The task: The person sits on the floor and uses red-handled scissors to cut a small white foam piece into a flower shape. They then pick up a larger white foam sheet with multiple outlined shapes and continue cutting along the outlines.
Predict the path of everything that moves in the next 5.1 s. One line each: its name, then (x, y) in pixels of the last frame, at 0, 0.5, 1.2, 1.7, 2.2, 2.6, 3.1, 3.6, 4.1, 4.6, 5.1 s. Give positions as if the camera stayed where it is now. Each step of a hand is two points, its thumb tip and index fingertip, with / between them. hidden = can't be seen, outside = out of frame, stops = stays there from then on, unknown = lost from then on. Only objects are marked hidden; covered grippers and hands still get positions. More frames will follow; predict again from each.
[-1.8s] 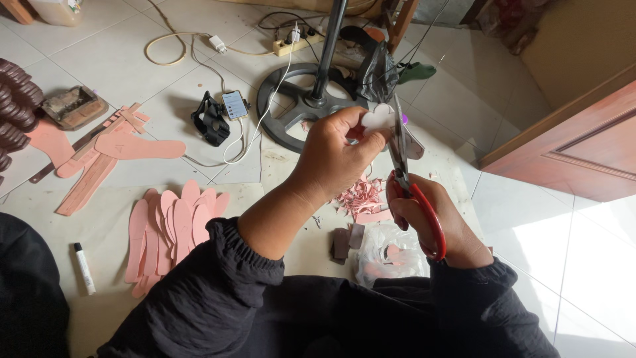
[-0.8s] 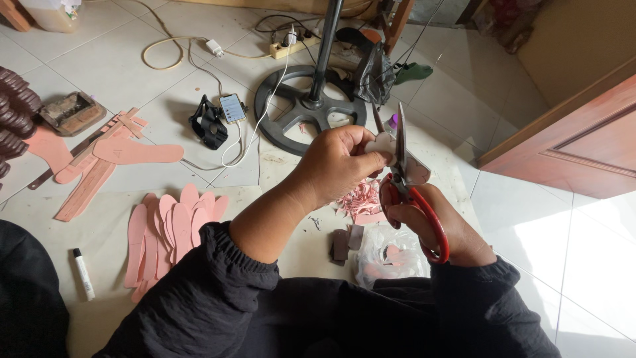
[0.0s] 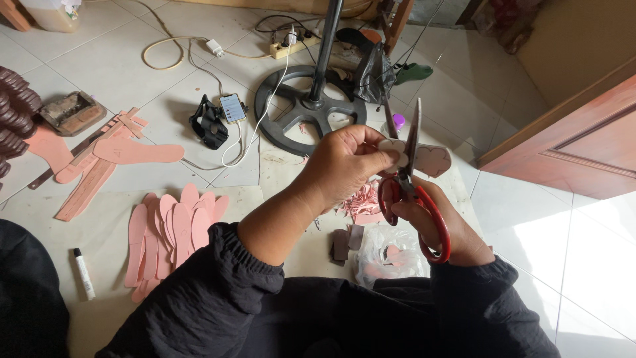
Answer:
red-handled scissors: (405, 180) (338, 144) (341, 141) (339, 140) (337, 139) (338, 140) (338, 145) (339, 144) (346, 146) (348, 144) (360, 153)
small white foam flower piece: (394, 152) (334, 127) (332, 122) (329, 120) (326, 118) (324, 121) (325, 127) (327, 127) (328, 129) (323, 121) (336, 120)
left hand: (396, 157)/(397, 153) (333, 127)/(335, 127) (327, 120)/(332, 119) (324, 114)/(329, 116) (325, 116)/(327, 119) (324, 118)/(325, 121) (328, 127)/(326, 130) (331, 128)/(329, 130) (332, 131)/(329, 133) (329, 126)/(333, 120) (337, 126)/(337, 124)
right hand: (394, 207)/(392, 207) (328, 160)/(326, 161) (330, 158)/(332, 158) (330, 155)/(332, 159) (328, 158)/(328, 158) (331, 157)/(334, 160) (331, 165)/(333, 168) (334, 166)/(339, 169) (342, 167)/(347, 168) (346, 158)/(349, 167) (351, 164)/(345, 169)

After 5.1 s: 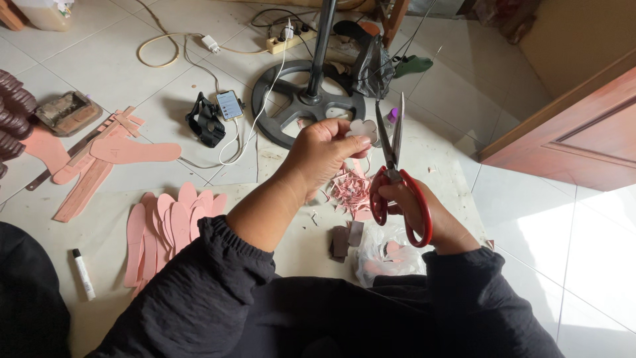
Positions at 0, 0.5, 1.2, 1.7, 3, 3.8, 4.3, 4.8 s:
red-handled scissors: (394, 173) (388, 153) (381, 147) (375, 147) (400, 147) (437, 129) (427, 127) (427, 118)
small white foam flower piece: (363, 132) (370, 109) (364, 101) (358, 99) (363, 108) (374, 126) (370, 121) (364, 119)
left hand: (365, 140)/(363, 136) (374, 118)/(370, 121) (369, 107)/(361, 119) (362, 105)/(353, 116) (363, 117)/(365, 109) (380, 131)/(372, 131) (374, 125)/(367, 123) (371, 123)/(362, 124)
right hand: (383, 188)/(375, 194) (377, 178)/(373, 177) (369, 169)/(368, 174) (362, 168)/(362, 176) (384, 164)/(378, 170) (397, 140)/(397, 145) (386, 142)/(394, 138) (384, 135)/(398, 130)

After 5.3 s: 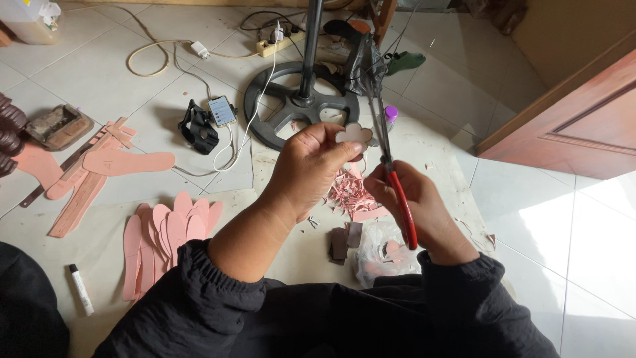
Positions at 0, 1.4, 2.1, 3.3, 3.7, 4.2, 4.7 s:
red-handled scissors: (388, 161) (368, 186) (373, 188) (381, 192) (376, 187) (370, 183) (372, 177)
small white foam flower piece: (354, 136) (303, 163) (310, 173) (346, 185) (335, 177) (323, 172) (319, 175)
left hand: (355, 145)/(357, 136) (348, 157)/(344, 142) (346, 160)/(341, 144) (362, 164)/(364, 163) (359, 158)/(363, 155) (351, 155)/(356, 150) (348, 152)/(356, 149)
right hand: (371, 184)/(373, 181) (355, 209)/(359, 211) (363, 213)/(366, 213) (371, 217)/(373, 218) (364, 209)/(364, 211) (356, 202)/(356, 205) (365, 199)/(366, 207)

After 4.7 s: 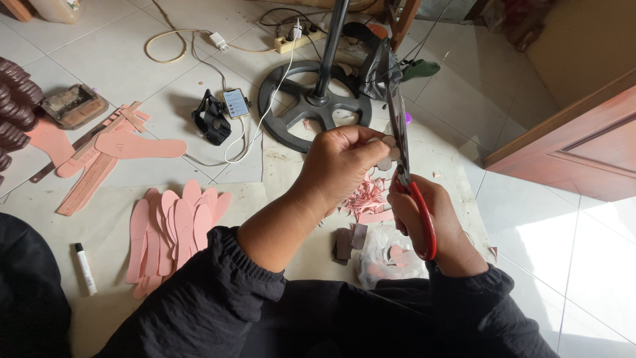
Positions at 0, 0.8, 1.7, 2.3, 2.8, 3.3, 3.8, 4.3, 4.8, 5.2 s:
red-handled scissors: (403, 173) (450, 227) (486, 312) (502, 325) (405, 200) (345, 147) (366, 155) (386, 156) stops
small white foam flower piece: (388, 152) (240, 220) (237, 248) (237, 248) (237, 248) (237, 248) hidden hidden hidden hidden
white foam sheet with drawn outlines: (310, 157) (310, 157) (310, 157) (314, 171) (379, 85) (390, 69) (390, 90) (409, 93) (404, 91) (395, 93)
left hand: (387, 144)/(393, 143) (249, 209)/(246, 207) (299, 202)/(288, 194) (304, 198)/(298, 198) (346, 112)/(346, 105) (312, 103)/(305, 95) (351, 114)/(345, 110) (385, 114)/(379, 121) (381, 117)/(373, 121) (374, 117)/(371, 122)
right hand: (394, 195)/(394, 203) (467, 211)/(455, 233) (488, 315)/(475, 320) (463, 345)/(464, 336) (380, 202)/(377, 232) (318, 171)/(324, 178) (348, 183)/(345, 174) (364, 173)/(360, 164) (364, 172)/(361, 167) (367, 179)/(366, 180)

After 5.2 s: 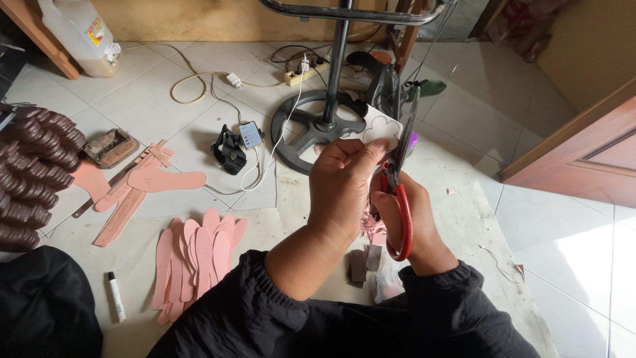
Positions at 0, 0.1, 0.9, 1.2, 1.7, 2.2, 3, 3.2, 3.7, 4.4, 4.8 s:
red-handled scissors: (392, 175) (394, 176) (395, 179) (393, 180) (387, 183) (385, 180) (390, 180) (390, 181) (391, 183) (397, 187) (397, 185)
white foam sheet with drawn outlines: (381, 129) (380, 128) (376, 132) (370, 135) (363, 138) (362, 136) (371, 141) (372, 144) (375, 155) (385, 162) (380, 159)
left hand: (377, 143)/(375, 148) (377, 142)/(374, 146) (371, 149)/(370, 147) (368, 148)/(362, 145) (365, 151)/(359, 145) (363, 145)/(357, 143) (373, 152)/(377, 146) (378, 153)/(377, 143) (378, 159)/(383, 154) (384, 163)/(390, 156) (383, 160)/(389, 152)
right hand: (378, 197)/(378, 198) (380, 197)/(380, 199) (384, 205)/(387, 204) (385, 208)/(390, 207) (380, 211)/(386, 210) (377, 209)/(383, 208) (380, 209)/(382, 207) (377, 209)/(379, 206) (380, 211)/(381, 209) (385, 207)/(383, 206) (385, 204)/(386, 208)

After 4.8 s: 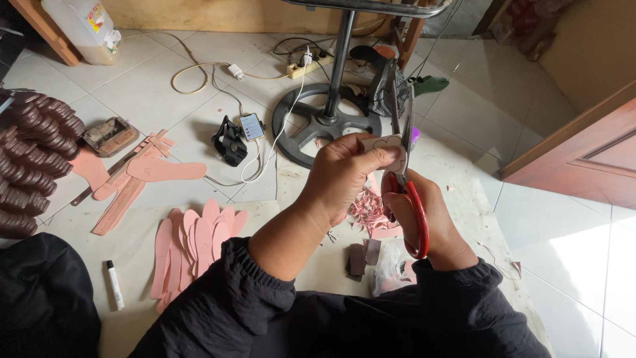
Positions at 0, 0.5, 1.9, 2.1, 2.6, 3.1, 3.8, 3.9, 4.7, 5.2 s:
red-handled scissors: (400, 179) (398, 178) (393, 177) (393, 177) (394, 179) (397, 179) (396, 178) (395, 178) (421, 168) (423, 161)
white foam sheet with drawn outlines: (385, 152) (382, 153) (373, 143) (372, 143) (369, 149) (372, 146) (374, 143) (374, 142) (380, 151) (384, 157)
left hand: (387, 153)/(394, 145) (383, 148)/(391, 149) (383, 144)/(388, 144) (382, 144)/(387, 144) (378, 153)/(381, 155) (383, 150)/(388, 149) (387, 149)/(389, 149) (386, 149)/(389, 149) (388, 158)/(391, 148) (380, 166)/(380, 161)
right hand: (388, 198)/(389, 202) (388, 203)/(388, 204) (381, 199)/(383, 202) (382, 200)/(385, 203) (386, 209)/(391, 206) (391, 203)/(393, 205) (387, 205)/(388, 204) (386, 203)/(388, 205) (404, 184)/(399, 190) (401, 170)/(394, 174)

